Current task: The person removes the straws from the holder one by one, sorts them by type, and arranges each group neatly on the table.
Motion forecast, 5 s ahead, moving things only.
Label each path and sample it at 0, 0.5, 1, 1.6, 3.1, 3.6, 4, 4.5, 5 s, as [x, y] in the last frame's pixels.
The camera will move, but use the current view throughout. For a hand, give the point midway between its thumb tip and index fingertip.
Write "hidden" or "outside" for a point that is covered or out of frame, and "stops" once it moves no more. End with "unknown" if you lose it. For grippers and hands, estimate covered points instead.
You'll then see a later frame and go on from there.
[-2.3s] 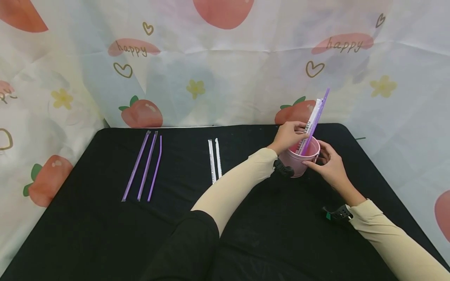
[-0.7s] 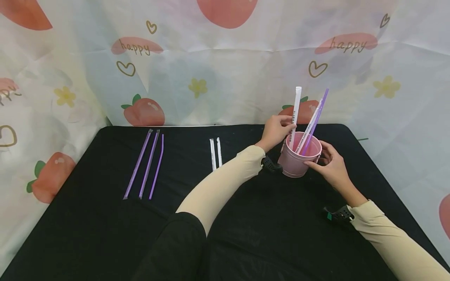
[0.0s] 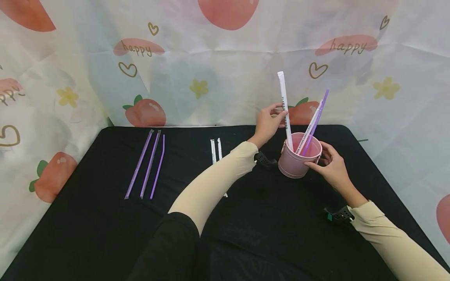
white paper-wrapped straw: [286, 112] [275, 100] [261, 99] [248, 110] [208, 158] [204, 166] stops
left hand: [295, 109] [284, 97] [269, 96] [258, 105] [218, 149] [214, 158] stops

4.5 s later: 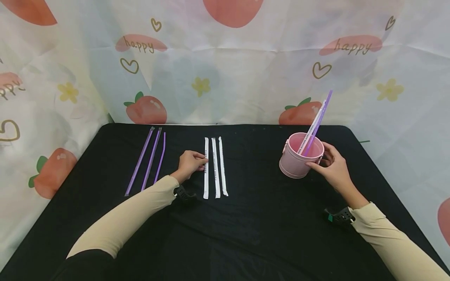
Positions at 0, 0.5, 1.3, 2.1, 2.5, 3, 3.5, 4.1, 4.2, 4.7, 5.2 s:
left hand: [215, 159] [215, 159] [211, 153] [221, 131] [235, 123] [263, 114] [285, 112] [308, 118] [310, 120] [317, 127] [317, 134]

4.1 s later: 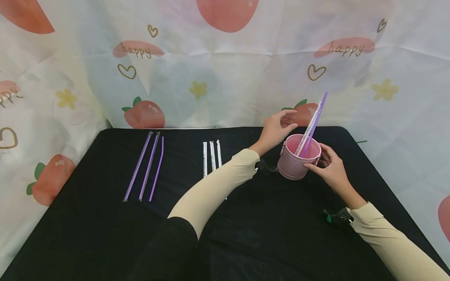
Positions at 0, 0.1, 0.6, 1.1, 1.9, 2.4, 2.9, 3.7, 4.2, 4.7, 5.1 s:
white paper-wrapped straw: [307, 132] [307, 132] [307, 132] [308, 132] [302, 127] [296, 120] [293, 114] [282, 97] [267, 94] [255, 96] [248, 104]
left hand: [304, 120] [306, 121] [313, 128] [314, 135] [307, 132] [302, 124] [300, 118] [290, 97] [276, 95] [265, 97] [257, 104]

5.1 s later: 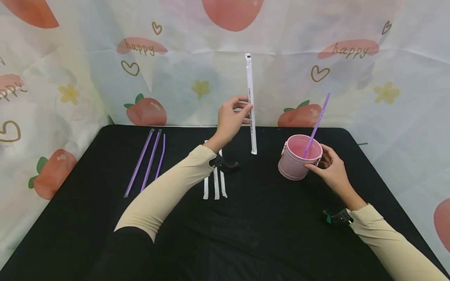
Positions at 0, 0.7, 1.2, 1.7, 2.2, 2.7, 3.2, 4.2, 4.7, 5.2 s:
white paper-wrapped straw: [251, 104] [239, 134] [239, 153] [234, 159] [234, 162] [232, 164] [231, 166] [235, 162] stops
left hand: [260, 104] [248, 133] [245, 148] [241, 154] [240, 157] [238, 158] [237, 159] [244, 147] [255, 136] [273, 128]

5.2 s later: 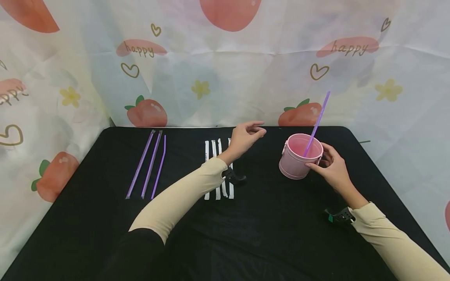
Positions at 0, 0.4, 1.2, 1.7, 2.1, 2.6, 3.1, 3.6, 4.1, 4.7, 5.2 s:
purple straw: [317, 124] [317, 124] [317, 124] [317, 124] [318, 124] [317, 124] [307, 120] [299, 113] [291, 106] [283, 95] [270, 98]
left hand: [272, 127] [285, 123] [314, 122] [323, 127] [324, 130] [321, 132] [314, 126] [308, 119] [301, 109] [293, 93] [280, 95]

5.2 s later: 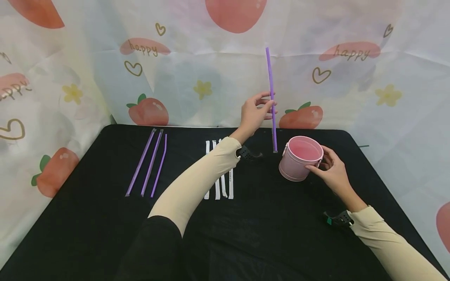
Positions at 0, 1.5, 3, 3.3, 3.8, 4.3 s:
purple straw: [272, 100] [200, 133] [131, 144] [128, 155] [129, 160] [130, 161]
left hand: [282, 98] [211, 127] [141, 146] [138, 150] [142, 157] [139, 158]

